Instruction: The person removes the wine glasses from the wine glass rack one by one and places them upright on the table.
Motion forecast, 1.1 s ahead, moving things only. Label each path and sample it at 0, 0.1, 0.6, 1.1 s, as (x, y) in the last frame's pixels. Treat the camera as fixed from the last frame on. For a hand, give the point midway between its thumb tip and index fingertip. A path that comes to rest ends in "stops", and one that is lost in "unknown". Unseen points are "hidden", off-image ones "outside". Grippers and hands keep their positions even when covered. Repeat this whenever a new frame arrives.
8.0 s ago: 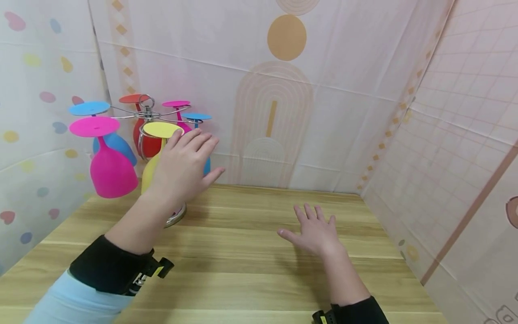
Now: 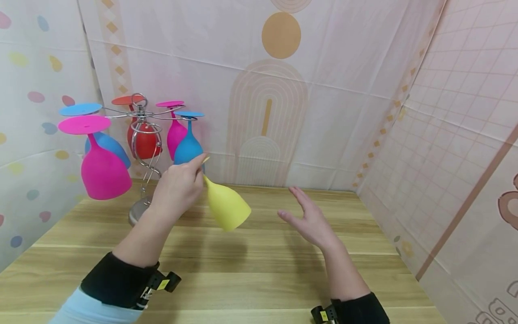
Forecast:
yellow plastic wine glass: (224, 202) (226, 203) (233, 203) (236, 200)
left hand: (194, 160) (193, 161) (190, 169) (186, 174)

